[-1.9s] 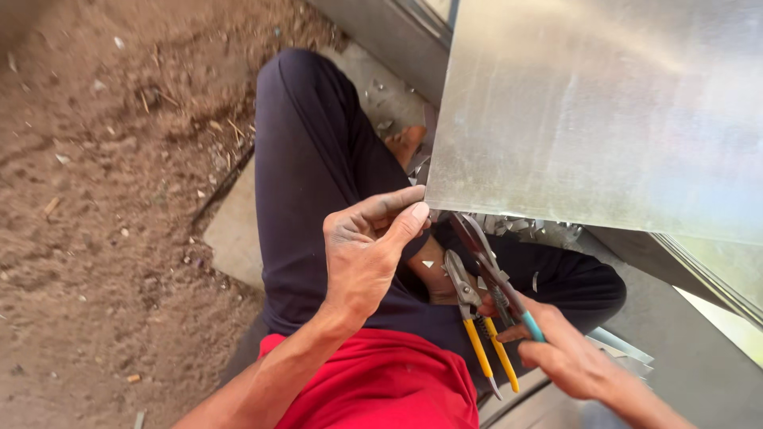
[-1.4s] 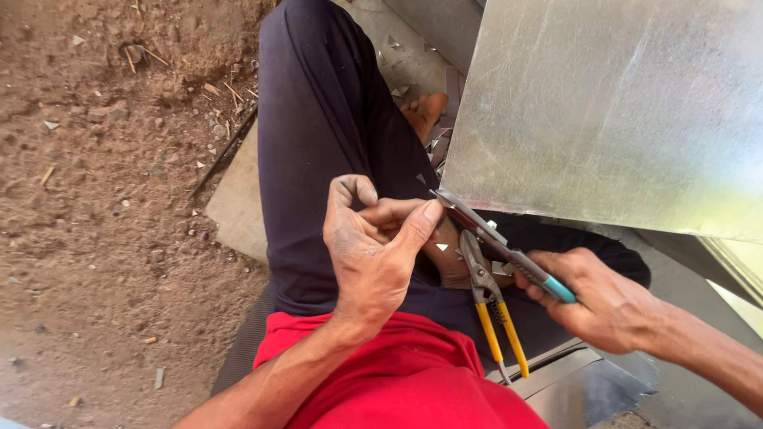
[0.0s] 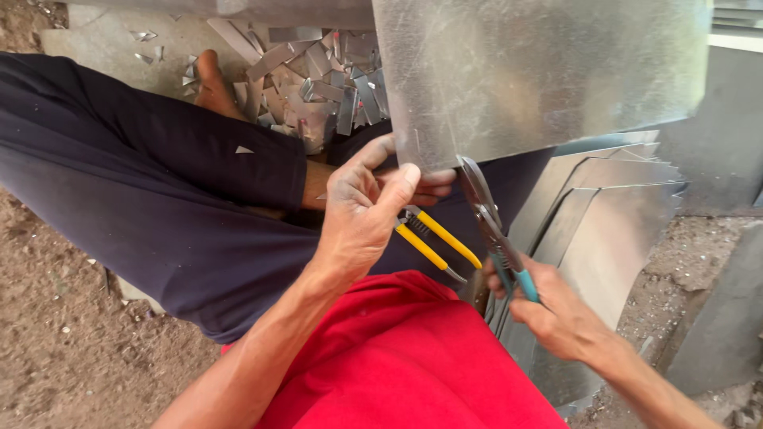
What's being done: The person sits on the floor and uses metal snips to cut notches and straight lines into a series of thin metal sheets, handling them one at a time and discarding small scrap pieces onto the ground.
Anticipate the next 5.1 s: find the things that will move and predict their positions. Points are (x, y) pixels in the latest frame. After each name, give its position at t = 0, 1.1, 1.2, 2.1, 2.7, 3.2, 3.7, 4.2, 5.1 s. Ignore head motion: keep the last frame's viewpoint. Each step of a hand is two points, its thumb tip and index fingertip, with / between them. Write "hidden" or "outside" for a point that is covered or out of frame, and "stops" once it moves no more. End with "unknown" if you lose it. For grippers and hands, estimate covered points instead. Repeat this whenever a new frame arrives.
teal-handled metal snips: (494, 234) (528, 266) (541, 259) (519, 245) (483, 275) (437, 248) (437, 251) (451, 269) (536, 228)
thin curved metal sheet: (542, 74) (501, 62) (456, 47) (454, 74) (439, 48) (380, 76) (387, 80) (409, 68) (477, 51)
left hand: (416, 168)/(427, 140) (475, 127)/(472, 159) (514, 159)/(512, 164) (537, 167)/(536, 155) (389, 181)/(373, 149) (366, 202)/(351, 140) (377, 210)/(369, 163) (373, 208)/(348, 175) (559, 169)/(552, 154)
right hand: (517, 308)/(491, 272) (518, 327)/(500, 289) (519, 336)/(499, 287) (497, 308)/(484, 294) (499, 350)/(466, 300) (467, 332)/(430, 280) (468, 317)/(449, 295) (473, 314)/(470, 301) (504, 299)/(494, 248)

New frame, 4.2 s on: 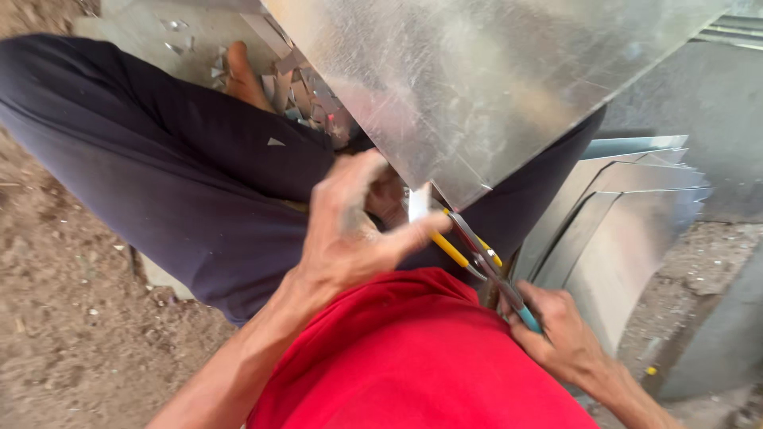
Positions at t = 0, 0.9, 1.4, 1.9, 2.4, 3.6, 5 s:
teal-handled metal snips: (491, 272) (581, 234) (565, 235) (536, 241) (524, 237) (472, 222) (517, 226)
yellow-handled metal snips: (444, 238) (444, 238) (444, 238) (444, 238) (463, 235) (139, 301) hidden
thin curved metal sheet: (483, 77) (527, 54) (525, 66) (482, 41) outside stops
left hand: (427, 213)/(403, 179) (612, 174)/(603, 158) (618, 175)/(611, 161) (578, 186)/(569, 182) (459, 174)/(475, 141) (139, 310)/(131, 318) (469, 117)/(466, 59)
right hand: (514, 318)/(510, 305) (547, 305)/(536, 252) (531, 289)/(522, 277) (519, 297)/(514, 291) (507, 298)/(497, 285) (488, 282)/(485, 265) (507, 279)/(498, 273)

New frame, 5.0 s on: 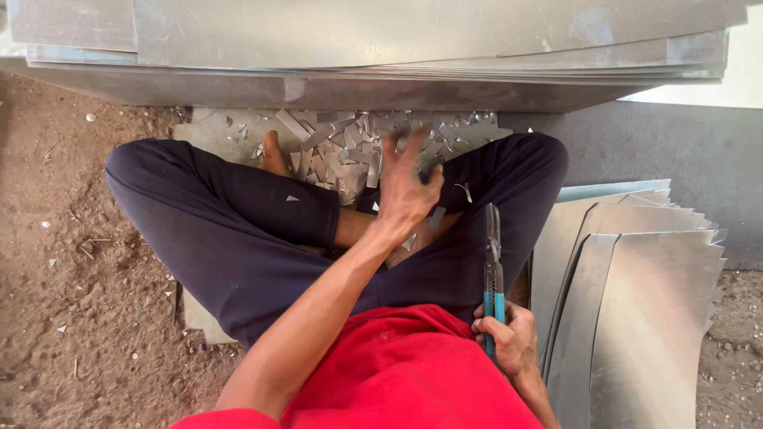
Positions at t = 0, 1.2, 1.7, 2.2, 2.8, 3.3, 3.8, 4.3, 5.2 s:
teal-handled metal snips: (494, 272) (493, 266) (491, 267) (495, 265) (483, 254) (374, 243) (362, 225) (370, 226) (495, 276)
thin curved metal sheet: (429, 26) (429, 26) (429, 26) (429, 26) outside (374, 78) (366, 100) (370, 107) (381, 160)
left hand: (434, 172)/(426, 131) (375, 181)/(368, 180) (395, 216)/(396, 177) (309, 194)/(308, 177) (257, 76)/(221, 54) (276, 179)/(280, 165) (278, 165)/(280, 151) (259, 131)/(264, 151) (481, 209)/(481, 201)
right hand: (484, 321)/(479, 317) (485, 312)/(477, 308) (484, 310)/(475, 309) (486, 309)/(477, 307) (476, 307)/(474, 294) (386, 306)/(367, 280) (364, 288)/(353, 263) (380, 283)/(380, 281) (474, 335)/(465, 287)

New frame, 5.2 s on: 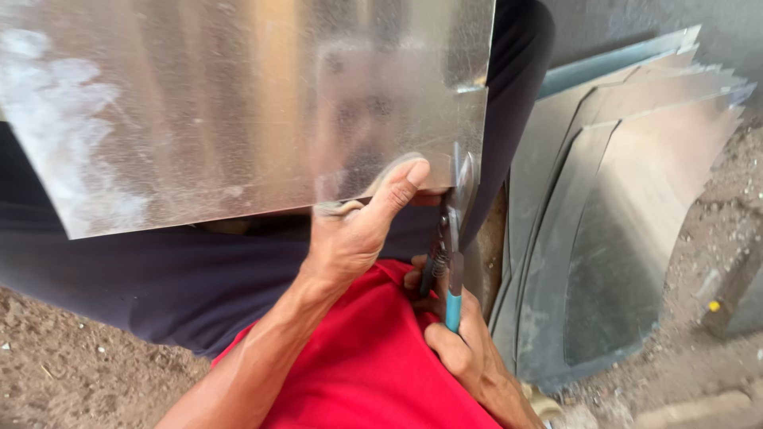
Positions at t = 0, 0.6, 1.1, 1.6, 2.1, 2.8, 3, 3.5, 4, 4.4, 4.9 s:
teal-handled metal snips: (451, 244) (455, 234) (457, 225) (448, 213) (392, 238) (286, 233) (285, 230) (301, 223) (335, 256) (314, 251) (346, 236)
thin curved metal sheet: (256, 107) (257, 115) (256, 105) (247, 93) (231, 12) (181, 25) (192, 27) (208, 29) (265, 39) (268, 46) (283, 37)
left hand: (416, 177)/(414, 156) (418, 194)/(420, 171) (413, 198)/(420, 179) (405, 197)/(408, 180) (212, 229)/(244, 221) (80, 280)/(41, 215) (85, 280)/(53, 214) (94, 279)/(72, 211) (184, 232)/(159, 181) (187, 238)/(171, 190) (204, 238)/(187, 192)
right hand: (436, 332)/(417, 262) (432, 303)/(423, 283) (430, 299)/(417, 279) (424, 284)/(412, 269) (427, 311)/(422, 305) (344, 315)/(302, 245) (343, 311)/(300, 239) (347, 276)/(343, 267) (355, 350)/(332, 295) (343, 359)/(312, 270) (360, 305)/(359, 302)

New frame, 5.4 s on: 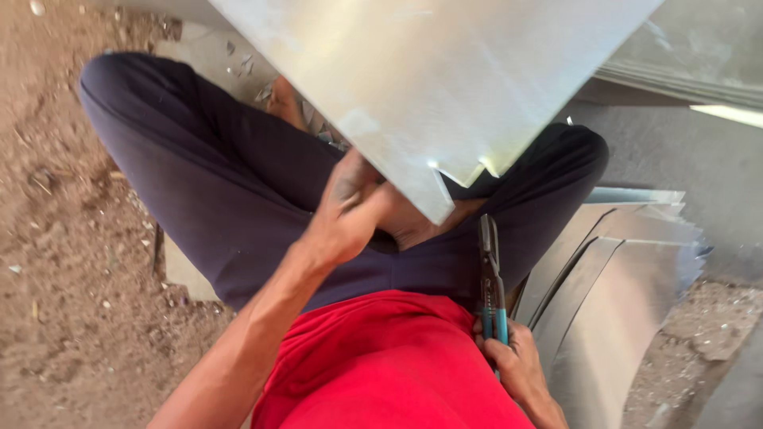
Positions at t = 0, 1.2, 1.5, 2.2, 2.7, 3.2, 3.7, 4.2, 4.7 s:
teal-handled metal snips: (491, 284) (546, 280) (540, 283) (500, 302) (462, 267) (457, 279) (467, 280) (453, 263) (484, 264)
thin curved metal sheet: (441, 77) (420, 108) (415, 118) (509, 133) (576, 136) (585, 34) (524, 70) (632, 344) (595, 304)
left hand: (397, 190)/(407, 147) (561, 222)/(556, 215) (557, 221)/(553, 211) (400, 178)/(398, 168) (427, 206)/(388, 192) (447, 133)/(461, 125) (573, 198)/(563, 187) outside/(600, 391) outside
right hand: (491, 344)/(480, 333) (519, 328)/(510, 327) (521, 344)/(509, 323) (501, 357)/(483, 331) (484, 341)/(464, 311) (475, 317)/(472, 314) (473, 334)/(470, 333) (453, 321)/(447, 319) (484, 316)/(474, 314)

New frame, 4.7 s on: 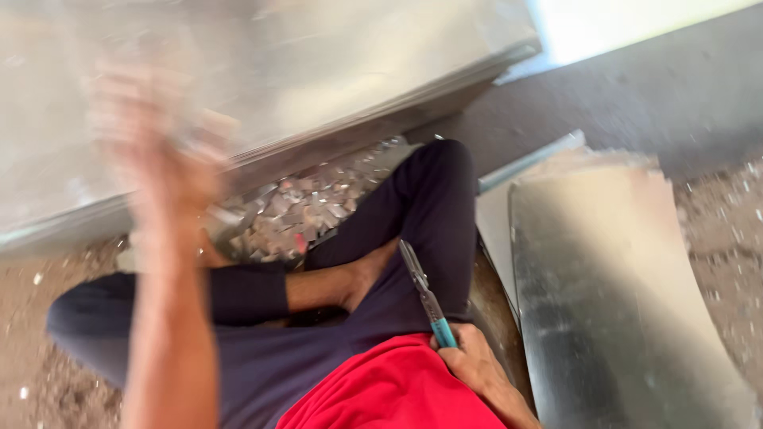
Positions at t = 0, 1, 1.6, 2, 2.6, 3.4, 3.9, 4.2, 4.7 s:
teal-handled metal snips: (427, 298) (304, 305) (320, 299) (413, 304) (404, 311) (387, 295) (464, 296) (461, 277) (459, 278)
thin curved metal sheet: (286, 72) (331, 111) (330, 126) (352, 103) (406, 140) (437, 152) (319, 164) (321, 181) (320, 188)
left hand: (203, 109)/(185, 69) (176, 336)/(179, 321) (174, 349)/(166, 348) (89, 214)/(125, 249) (250, 272)/(270, 263) (248, 207)/(257, 240) (361, 213)/(373, 217) (425, 210)/(433, 202) (425, 209)/(432, 201)
right hand: (444, 350)/(441, 351) (341, 345)/(328, 324) (354, 315)/(362, 310) (449, 342)/(455, 326) (422, 369)/(412, 345) (418, 345)/(413, 341) (461, 369)/(450, 340) (449, 350)/(437, 325) (446, 343)/(441, 341)

